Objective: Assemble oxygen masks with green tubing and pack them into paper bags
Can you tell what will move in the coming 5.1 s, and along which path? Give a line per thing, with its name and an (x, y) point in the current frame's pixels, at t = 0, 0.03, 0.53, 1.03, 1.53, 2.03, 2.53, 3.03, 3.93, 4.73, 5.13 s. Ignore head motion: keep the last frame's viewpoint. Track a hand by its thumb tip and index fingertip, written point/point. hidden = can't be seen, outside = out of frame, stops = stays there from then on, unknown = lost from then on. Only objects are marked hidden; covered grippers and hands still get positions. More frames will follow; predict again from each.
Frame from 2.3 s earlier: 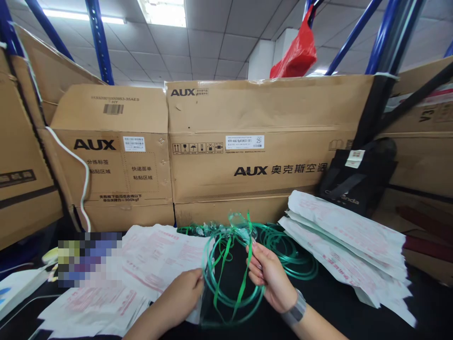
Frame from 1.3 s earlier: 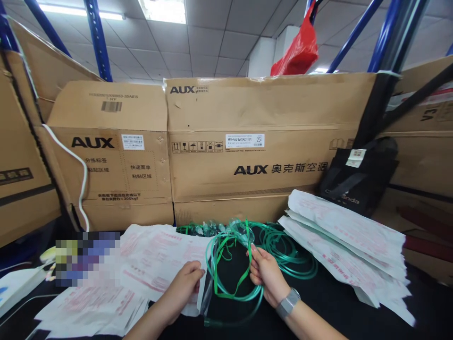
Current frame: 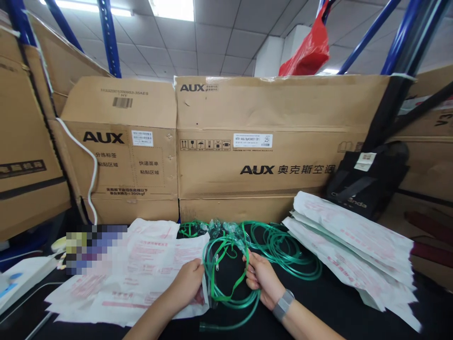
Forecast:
oxygen mask with coiled green tubing: (231, 271) (230, 271) (230, 272) (228, 277) (233, 286) (243, 298) (232, 281) (229, 274) (232, 261) (235, 275) (235, 289)
white paper bag with red print: (166, 277) (166, 277) (166, 268) (164, 259) (177, 252) (181, 257) (176, 260) (174, 254) (173, 257) (168, 280) (168, 283)
left hand: (205, 264)/(208, 276) (206, 264)/(208, 276) (210, 263)/(209, 276) (205, 253)/(211, 257) (218, 272)/(228, 266) (224, 285)/(232, 293) (212, 265)/(218, 273) (209, 260)/(215, 266) (215, 260)/(221, 249) (221, 270)/(229, 257) (223, 274)/(230, 254)
right hand: (244, 248)/(247, 260) (244, 248)/(248, 260) (242, 250)/(244, 263) (233, 261)/(231, 268) (235, 263)/(236, 271) (236, 262)/(241, 273) (231, 270)/(230, 264) (234, 281)/(237, 294) (237, 260)/(235, 269) (236, 258)/(235, 257) (235, 264)/(235, 282)

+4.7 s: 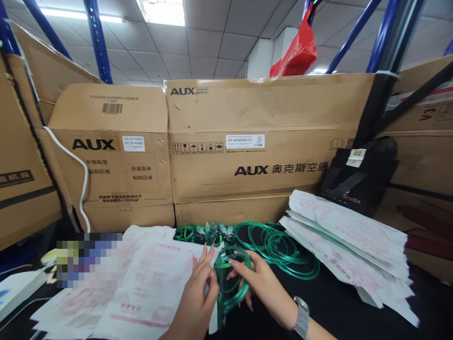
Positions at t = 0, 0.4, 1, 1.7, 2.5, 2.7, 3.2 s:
oxygen mask with coiled green tubing: (231, 279) (231, 294) (240, 298) (239, 278) (253, 294) (260, 306) hidden
white paper bag with red print: (161, 288) (162, 292) (171, 293) (187, 265) (212, 307) (213, 316) (228, 315)
left hand: (216, 275)/(225, 261) (219, 278)/(225, 257) (227, 282)/(230, 297) (227, 280)/(234, 281) (206, 256)/(207, 256) (216, 269)/(207, 290) (221, 270)/(211, 289)
right hand: (231, 262)/(231, 260) (230, 268)/(231, 286) (243, 276)/(241, 281) (248, 249)/(245, 258) (241, 257)/(238, 264) (241, 264)/(234, 272) (239, 302)/(239, 313)

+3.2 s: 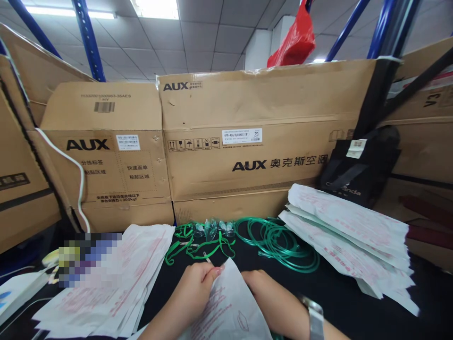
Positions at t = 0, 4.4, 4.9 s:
white paper bag with red print: (226, 310) (238, 281) (250, 283)
left hand: (219, 266)/(209, 285) (193, 262)/(206, 253) (211, 274)/(220, 256)

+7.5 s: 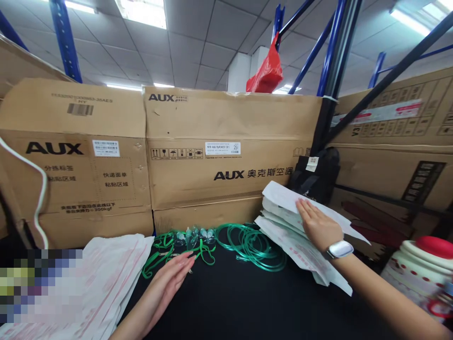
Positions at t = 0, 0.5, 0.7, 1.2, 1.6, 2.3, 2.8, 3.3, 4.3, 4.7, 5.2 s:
white paper bag with red print: (311, 212) (311, 218) (308, 218) (304, 222) (308, 224) stops
coil of green tubing: (242, 241) (242, 241) (242, 241) (242, 241) (242, 241) (243, 242) (238, 227) (188, 274) (205, 288) (207, 294) (208, 300)
left hand: (181, 260)/(191, 252) (184, 262)/(194, 254) (183, 261)/(193, 255) (180, 258)/(188, 253) (177, 258)/(182, 251) (185, 263)/(191, 258) (188, 261)/(195, 260) (174, 251)/(181, 251) (193, 267)/(197, 277) (195, 271)/(200, 294) (198, 270)/(195, 283)
right hand: (304, 218)/(295, 205) (287, 218)/(287, 209) (291, 211)/(293, 201) (287, 212)/(290, 207) (263, 224)/(267, 227) (230, 248)/(230, 249) (251, 224)/(243, 225) (197, 312)/(190, 300) (214, 266)/(211, 261) (220, 262)/(215, 248) (213, 280)/(208, 279)

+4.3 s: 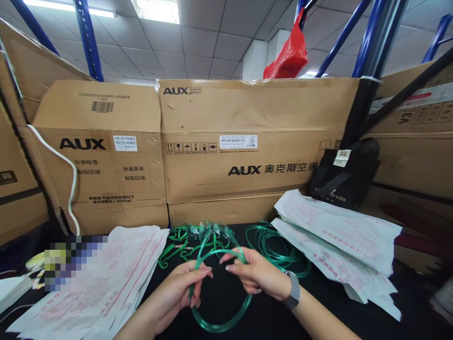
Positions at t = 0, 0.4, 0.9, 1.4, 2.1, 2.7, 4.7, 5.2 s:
coil of green tubing: (221, 286) (223, 293) (224, 300) (224, 287) (218, 311) hidden (206, 301) (205, 309)
clear oxygen mask with green strap: hidden hidden (196, 233) (196, 233) (196, 233) (196, 233) (190, 225) (193, 253)
left hand: (208, 264)/(212, 273) (210, 268)/(216, 292) (213, 267)/(210, 280) (211, 260)/(213, 268) (225, 285)/(222, 301) (224, 285)/(222, 283) (183, 219)/(191, 226) (188, 264)/(193, 253)
right hand: (230, 264)/(226, 259) (236, 261)/(230, 246) (229, 279)/(224, 277) (234, 252)/(238, 273) (222, 286)/(210, 270) (216, 282)/(213, 271) (223, 260)/(226, 275) (219, 271)/(222, 284)

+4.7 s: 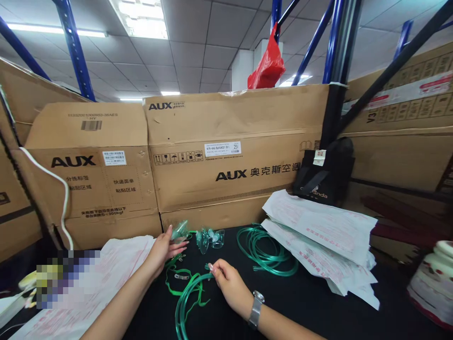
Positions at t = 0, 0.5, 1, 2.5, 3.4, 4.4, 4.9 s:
coil of green tubing: (193, 304) (193, 312) (186, 321) (191, 316) (192, 316) (191, 318) (225, 300)
clear oxygen mask with green strap: (180, 231) (178, 259) (174, 271) (177, 280) (180, 284) (185, 289) (200, 262)
left hand: (173, 227)/(182, 233) (174, 270)/(181, 259) (182, 269)/(178, 271) (185, 266)/(183, 286) (189, 282)/(194, 277) (197, 284)/(195, 287) (169, 254)/(179, 256)
right hand: (211, 264)/(214, 278) (206, 274)/(210, 287) (198, 289)/(198, 297) (206, 283)/(205, 287) (205, 280)/(205, 294) (207, 279)/(203, 294) (219, 248)/(223, 267)

